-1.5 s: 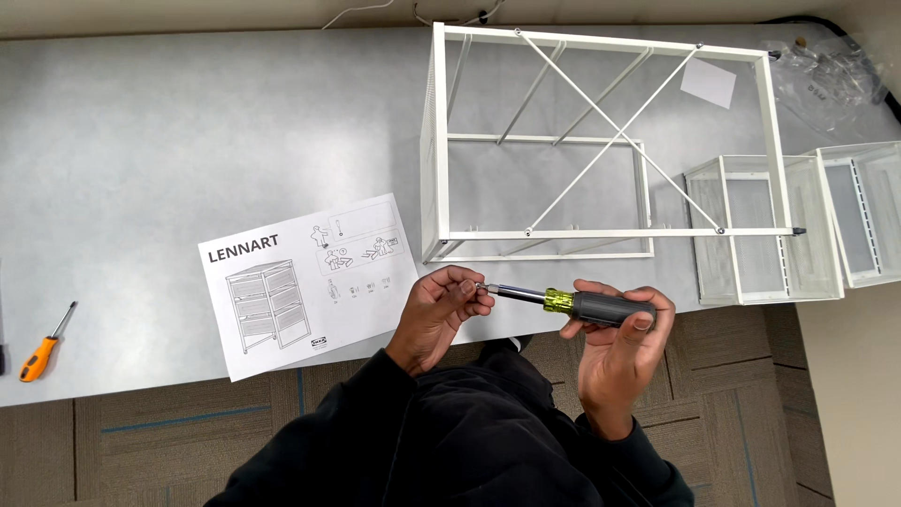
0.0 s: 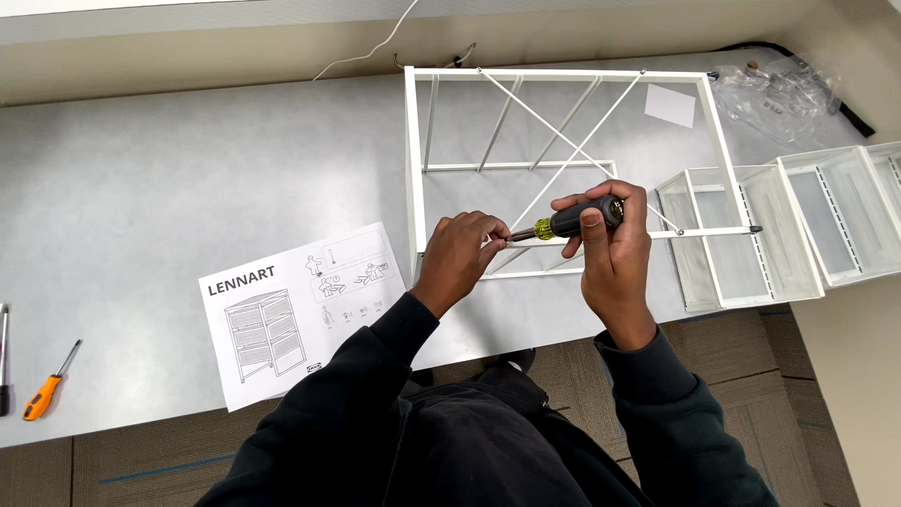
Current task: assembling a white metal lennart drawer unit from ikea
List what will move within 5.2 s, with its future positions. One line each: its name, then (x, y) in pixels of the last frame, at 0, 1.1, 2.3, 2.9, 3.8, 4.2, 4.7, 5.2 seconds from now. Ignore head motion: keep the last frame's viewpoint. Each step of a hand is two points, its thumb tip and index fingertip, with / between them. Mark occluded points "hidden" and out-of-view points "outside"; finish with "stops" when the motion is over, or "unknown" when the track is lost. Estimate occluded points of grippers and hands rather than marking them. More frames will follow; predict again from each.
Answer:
black and yellow-green screwdriver: (566, 223) (532, 208) (535, 212) (543, 203) (539, 210) (547, 214) (553, 206) (577, 289)
left hand: (502, 246)/(504, 240) (480, 239)/(507, 230) (523, 229)/(513, 236) (539, 222)/(540, 194) (529, 196)/(558, 195) (534, 208)/(561, 193) (464, 169)/(461, 147) (433, 197)/(419, 156)
right hand: (594, 208)/(595, 199) (513, 183)/(539, 172) (533, 199)/(546, 183) (551, 185)/(562, 174) (539, 207)/(539, 177) (537, 201)/(553, 173) (570, 192)/(589, 158) (606, 239)/(604, 239)

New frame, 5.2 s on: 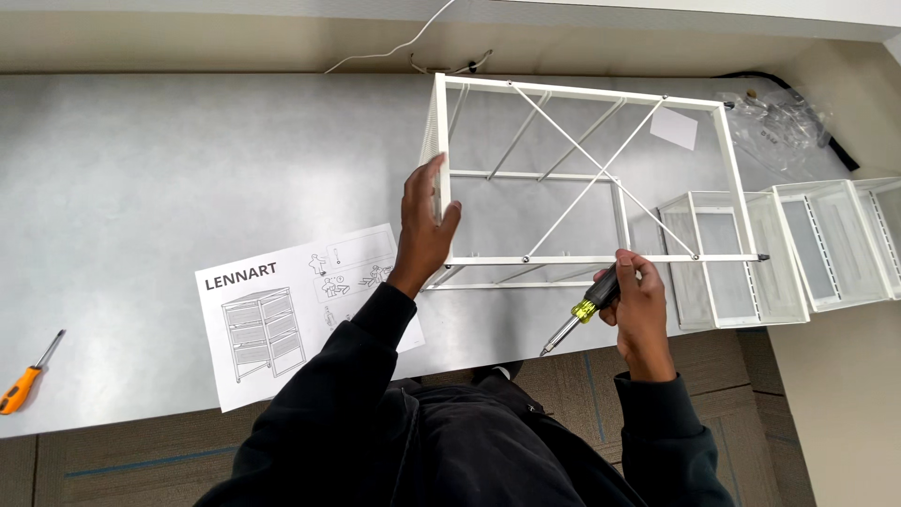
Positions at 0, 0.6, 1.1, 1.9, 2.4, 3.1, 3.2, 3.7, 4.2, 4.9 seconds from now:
black and yellow-green screwdriver: (591, 303) (620, 289) (668, 293) (765, 307) (670, 403) (718, 307) (689, 285) (651, 241) (660, 250) (647, 264)
white metal drawer unit frame: (580, 183) (571, 197) (596, 224) (607, 198) stops
small metal screw: (525, 258) (567, 300) (617, 324) (717, 277) stops
left hand: (455, 203)/(444, 161) (512, 321)/(494, 300) (461, 233)/(442, 189) (347, 277)/(345, 264) (322, 279)/(322, 267) (486, 278)/(480, 254) (518, 275)/(511, 254) (526, 256)/(515, 248) (530, 258)/(518, 253) (520, 258)/(508, 251)
right hand: (625, 255)/(620, 254) (664, 245)/(645, 238) (709, 246)/(688, 244) (835, 263)/(803, 257) (718, 365)/(698, 357) (821, 283)/(784, 264) (790, 259)/(763, 243) (749, 228)/(717, 210) (755, 243)/(727, 223) (735, 274)/(713, 250)

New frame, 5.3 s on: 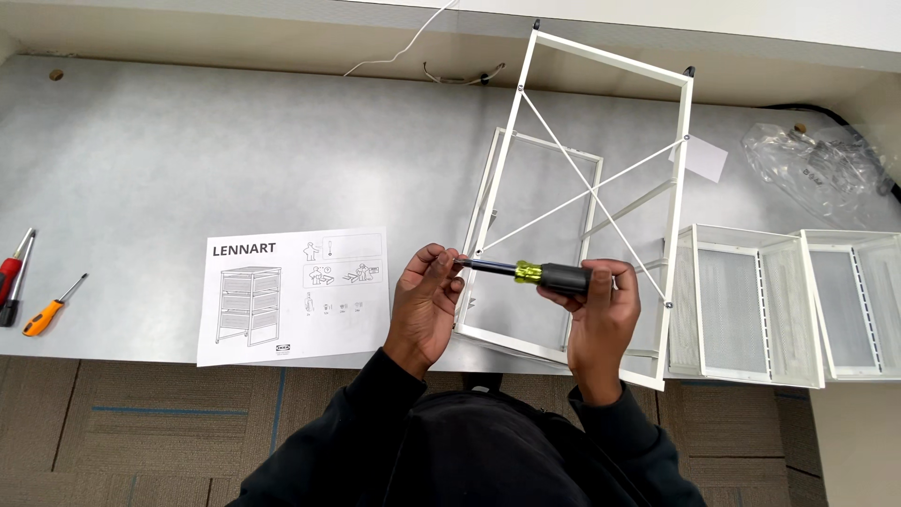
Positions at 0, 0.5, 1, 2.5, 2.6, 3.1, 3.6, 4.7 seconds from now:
black and yellow-green screwdriver: (543, 275) (535, 282) (567, 268) (505, 217) (508, 218) (497, 220) (508, 204) (505, 201)
small metal screw: (459, 262) (458, 247) (482, 254) (479, 248) (479, 250) hidden hidden hidden
left hand: (447, 254)/(440, 249) (450, 241)/(446, 235) (476, 257)/(483, 245) (471, 253)/(483, 239) (474, 254)/(484, 241) (476, 252)/(485, 241) (511, 234)/(502, 201) (500, 221)/(503, 186)
right hand: (608, 275)/(597, 271) (579, 296)/(583, 291) (605, 266)/(611, 260) (486, 220)/(496, 183) (487, 220)/(501, 187) (474, 221)/(486, 199) (495, 200)/(496, 178) (480, 199)/(482, 169)

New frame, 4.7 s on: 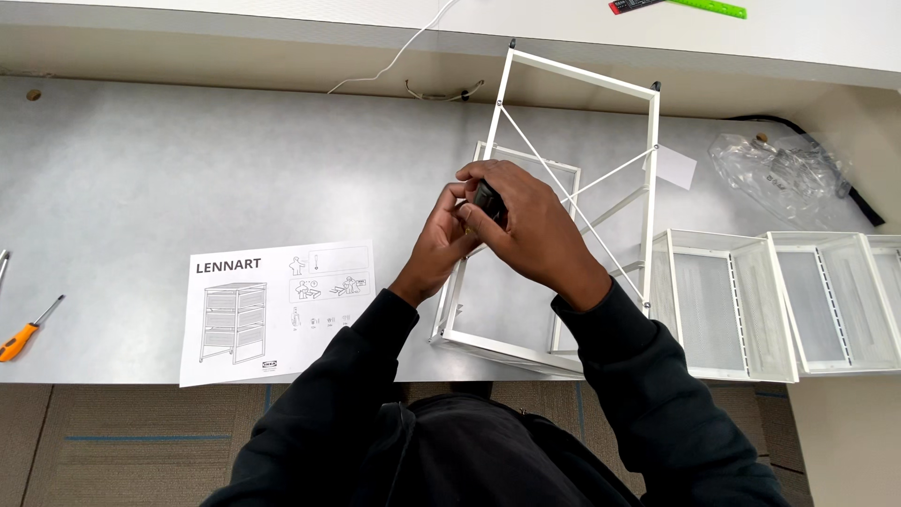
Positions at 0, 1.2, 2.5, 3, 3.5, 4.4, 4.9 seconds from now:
black and yellow-green screwdriver: (486, 207) (485, 208) (494, 206) (500, 212) (504, 212) (498, 210) (494, 215)
left hand: (482, 226)/(484, 193) (475, 213)/(491, 195) (484, 227)/(479, 183) (488, 236)/(488, 189) (489, 230)/(498, 209) (497, 229)/(511, 211) (531, 216)/(511, 217)
right hand: (462, 205)/(463, 176) (463, 212)/(470, 180) (472, 216)/(473, 181) (472, 211)/(478, 184) (474, 207)/(492, 195) (476, 203)/(493, 181) (484, 305)/(497, 296)

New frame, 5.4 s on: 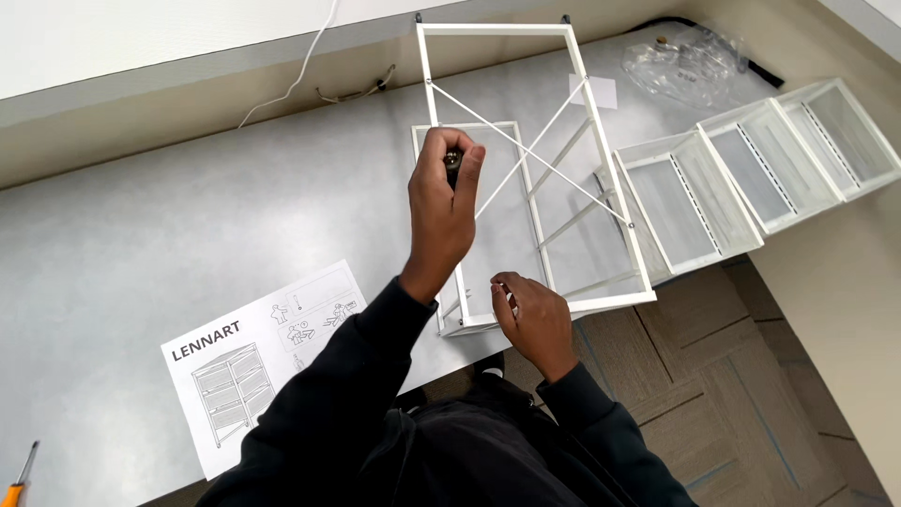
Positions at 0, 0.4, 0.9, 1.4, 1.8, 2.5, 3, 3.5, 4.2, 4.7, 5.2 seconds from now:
black and yellow-green screwdriver: (452, 165) (467, 168) (459, 204) (582, 196) (686, 183) (665, 182) (664, 177) (687, 162) (685, 183) (683, 196) (676, 199)
white metal drawer unit frame: (521, 180) (526, 181) (525, 175) (561, 173) (565, 169) (524, 176) (567, 168) stops
left hand: (485, 145)/(475, 151) (498, 135)/(495, 175) (503, 158)/(470, 209) (631, 168)/(618, 191) (650, 182)/(657, 157) (580, 235)/(602, 196) (731, 180)/(710, 137) (739, 160)/(706, 147) (679, 165)/(694, 151) (688, 173)/(695, 154) (676, 176)/(690, 160)
right hand: (496, 288)/(494, 285) (500, 286)/(498, 284) (490, 290)/(489, 286) (558, 280)/(558, 236) (663, 194)/(649, 193) (649, 196)/(636, 194) (614, 210)/(621, 210) (650, 192)/(660, 162) (653, 192)/(647, 162) (650, 185)/(649, 149) (646, 190)/(647, 148)

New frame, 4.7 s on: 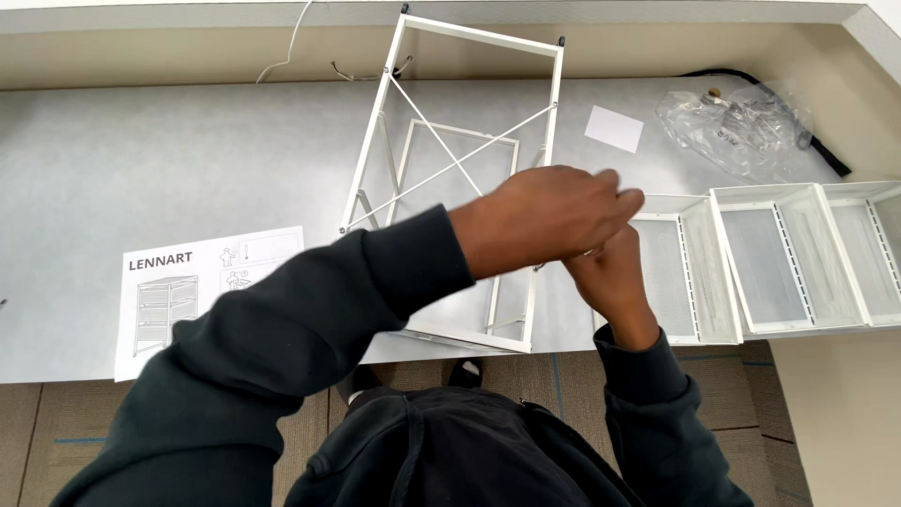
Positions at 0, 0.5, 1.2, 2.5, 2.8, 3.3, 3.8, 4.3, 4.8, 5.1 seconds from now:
black and yellow-green screwdriver: (583, 252) (571, 253) (554, 255) (561, 227) (604, 261) (570, 191) (504, 219) (455, 240) (419, 255) (302, 245)
white metal drawer unit frame: (455, 187) (455, 187) (455, 187) (444, 192) (446, 194) (463, 193) (458, 214) (429, 213) (469, 206) (460, 206)
small metal screw: (535, 269) (535, 269) (535, 269) (535, 269) (535, 269) (535, 269) (574, 244) hidden hidden hidden
small metal screw: (343, 231) (343, 231) (343, 231) (343, 231) (343, 231) (343, 231) (391, 299) (442, 319) (573, 279) (564, 283)
left hand: (589, 228)/(597, 209) (579, 228)/(596, 215) (576, 215)/(603, 223) (606, 218)/(578, 255) (648, 260)/(612, 284) (628, 191)/(604, 216) (441, 179)/(433, 181) (410, 205)/(400, 191) (444, 241)/(441, 216) (323, 201)/(330, 229)
right hand: (557, 231)/(565, 193) (543, 234)/(560, 191) (521, 241)/(548, 191) (518, 307)/(531, 273) (524, 307)/(519, 298) (548, 299)/(560, 252) (577, 278)/(573, 231) (556, 189)/(549, 165) (562, 121)/(551, 102) (553, 109)/(541, 106)

